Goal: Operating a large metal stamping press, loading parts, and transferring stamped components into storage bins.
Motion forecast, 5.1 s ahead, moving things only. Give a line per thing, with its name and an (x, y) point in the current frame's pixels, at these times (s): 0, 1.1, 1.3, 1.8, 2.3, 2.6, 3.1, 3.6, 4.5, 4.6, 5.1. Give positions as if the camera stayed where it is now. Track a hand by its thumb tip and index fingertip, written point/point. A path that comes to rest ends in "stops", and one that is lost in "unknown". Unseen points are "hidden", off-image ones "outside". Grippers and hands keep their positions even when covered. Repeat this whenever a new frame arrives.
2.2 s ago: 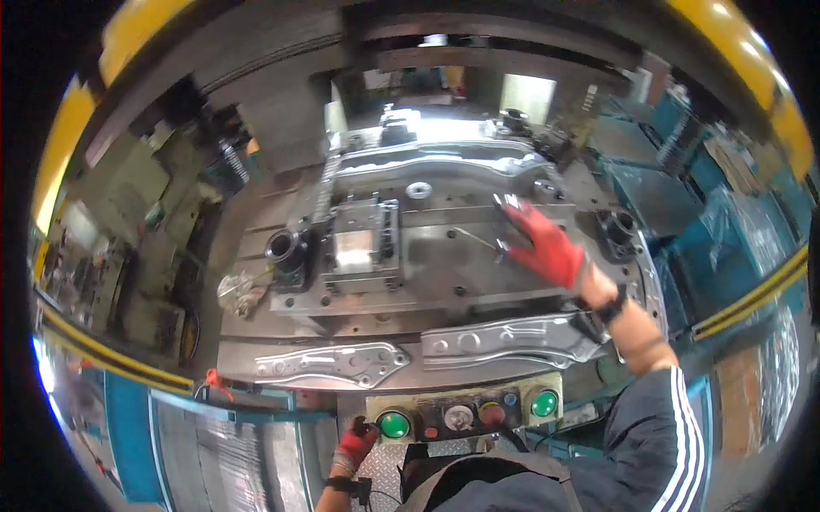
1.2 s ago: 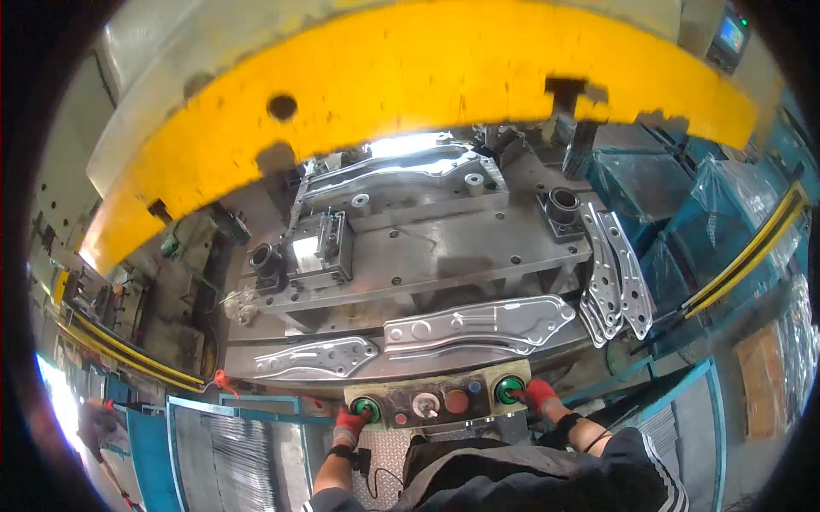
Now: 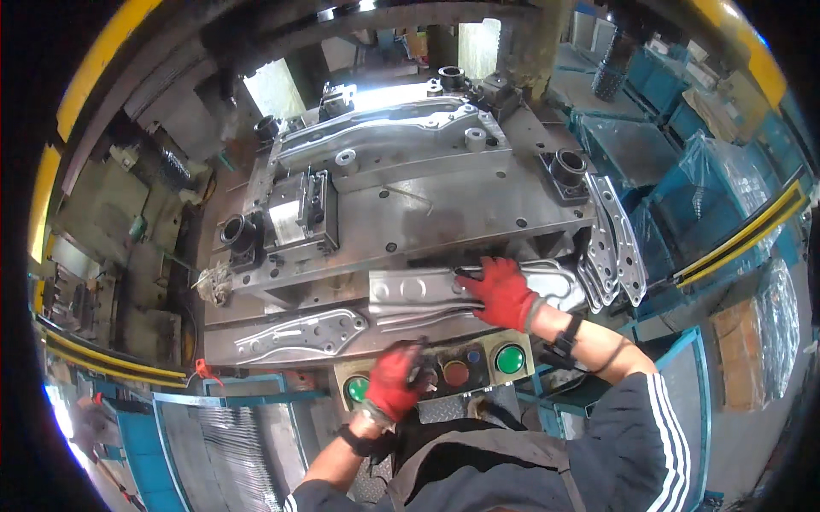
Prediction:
long stamped steel bracket: (378, 124) (378, 124) (378, 124) (373, 128) (341, 163) (288, 332) (303, 335) stops
long stamped steel bracket: (471, 287) (501, 190) (517, 185) (523, 185) (537, 195) (531, 183) (520, 170) (382, 119) (380, 126) stops
left hand: (429, 378)/(420, 343) (553, 284)/(512, 233) (533, 231)/(493, 161) (384, 133)/(382, 120) (363, 173)/(371, 112) (296, 345)/(287, 294) (317, 346)/(314, 308) (301, 370)/(282, 345) (371, 387)/(354, 374) (363, 391)/(348, 379) (364, 382)/(345, 373)
right hand: (480, 312)/(463, 276) (499, 166)/(485, 174) (517, 161)/(502, 166) (514, 174)/(505, 174) (521, 162)/(509, 164) (526, 167)/(515, 168) (495, 166)/(496, 155) (387, 136)/(375, 119) (549, 346)/(554, 330) (523, 360)/(527, 347) (513, 355)/(526, 355)

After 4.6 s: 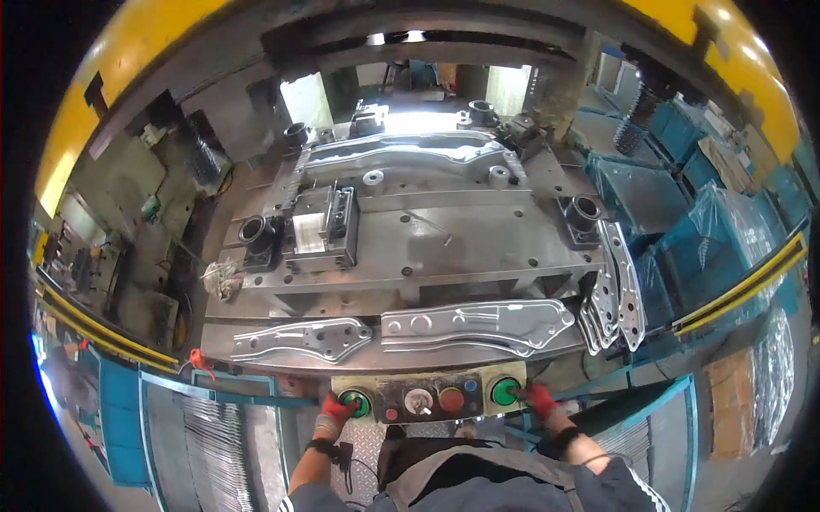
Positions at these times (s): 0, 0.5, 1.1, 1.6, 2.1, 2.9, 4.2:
long stamped steel bracket: (477, 321) (477, 321) (477, 321) (480, 322) (539, 259) (541, 234) (545, 229)
left hand: (357, 405)/(343, 392) (359, 397)/(341, 386) (358, 397)/(340, 386) (374, 391)/(356, 368) (533, 381)/(521, 304) (569, 319)/(539, 267) (409, 155)/(414, 139)
right hand: (518, 395)/(523, 382) (509, 389)/(521, 390) (510, 389)/(524, 387) (493, 342)/(479, 309) (533, 276)/(534, 258) (546, 212)/(529, 209) (557, 221)/(545, 222)

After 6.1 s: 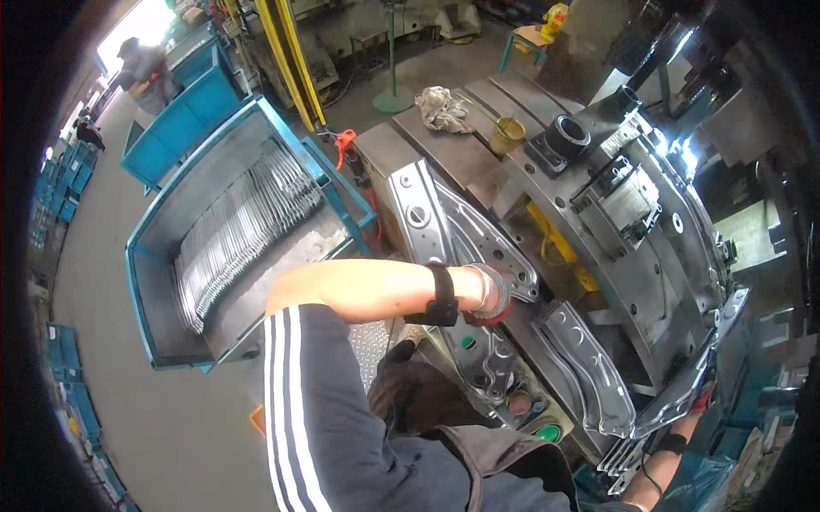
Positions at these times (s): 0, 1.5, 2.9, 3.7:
long stamped steel bracket: (451, 288) (467, 232) (479, 236) (479, 236)
long stamped steel bracket: (702, 371) (705, 372) (699, 378) (682, 363)
thin yellow-green brush stick: hidden hidden (472, 103) (460, 64)
left hand: (467, 318)/(472, 311) (477, 237)/(483, 232) (482, 108)/(478, 101) (440, 54)/(459, 59)
right hand: (704, 385)/(701, 377) (707, 387)/(705, 379) (695, 402)/(695, 392) (691, 357)/(688, 346)

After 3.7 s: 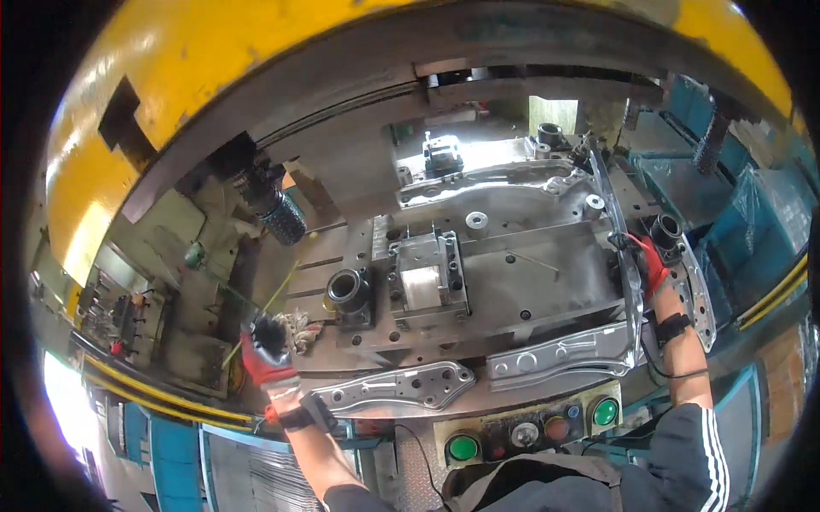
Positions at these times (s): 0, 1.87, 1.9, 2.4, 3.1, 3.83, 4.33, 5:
thin yellow-green brush stick: (260, 317) (341, 240) (342, 240) (340, 245) (370, 236) (407, 207) (440, 203) (437, 189)
left hand: (244, 326)/(256, 315) (335, 240)/(328, 234) (336, 239)/(329, 233) (330, 249)/(321, 237) (361, 238)/(355, 225) (409, 220)/(407, 200) (430, 217)/(433, 200) (432, 195)/(431, 181)

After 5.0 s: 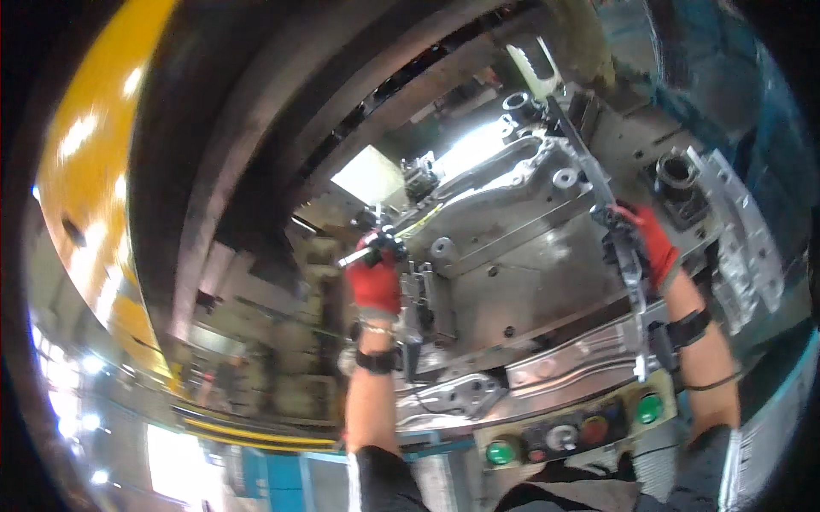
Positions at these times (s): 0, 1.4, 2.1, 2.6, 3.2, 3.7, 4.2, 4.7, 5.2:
long stamped steel bracket: (612, 220) (607, 235) (604, 235) (600, 234) hidden hidden hidden (645, 276) (645, 277)
thin yellow-green brush stick: (388, 238) (361, 202) (353, 190) (338, 221) (314, 257) (324, 244) (317, 243) (316, 242) (325, 261)
left hand: (385, 246)/(381, 233) (362, 211)/(352, 194) (355, 199)/(345, 187) (346, 229)/(338, 220) (314, 268)/(308, 257) (328, 255)/(319, 245) (315, 252)/(309, 239) (319, 247)/(310, 234) (331, 266)/(324, 258)

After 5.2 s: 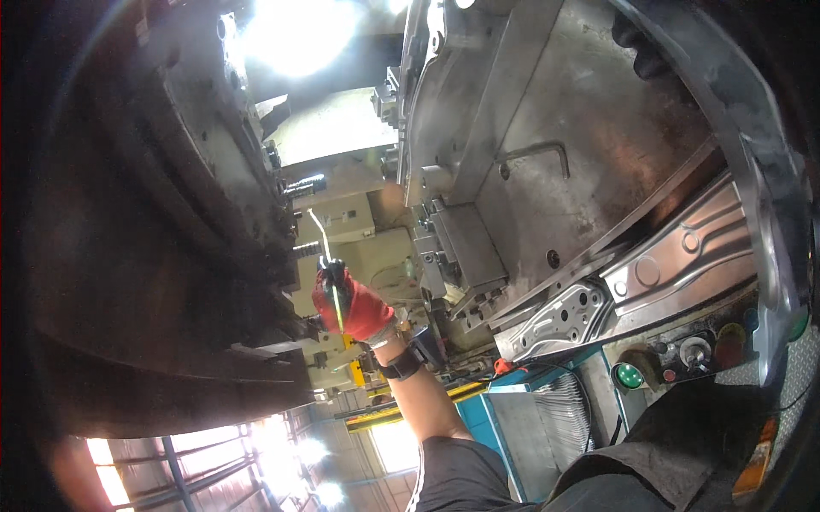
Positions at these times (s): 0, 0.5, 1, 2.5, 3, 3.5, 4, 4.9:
long stamped steel bracket: (737, 96) (655, 32) hidden outside outside outside outside outside
thin yellow-green brush stick: (331, 271) (368, 301) (460, 380) (356, 37) (351, 4) outside outside (381, 155)
left hand: (340, 270)/(327, 270) (374, 313)/(356, 309) (469, 385)/(456, 384) (363, 33)/(338, 18) (356, 12)/outside outside (372, 14)/outside (375, 169)/(368, 168)
right hand: (575, 59)/outside (641, 17)/outside unknown

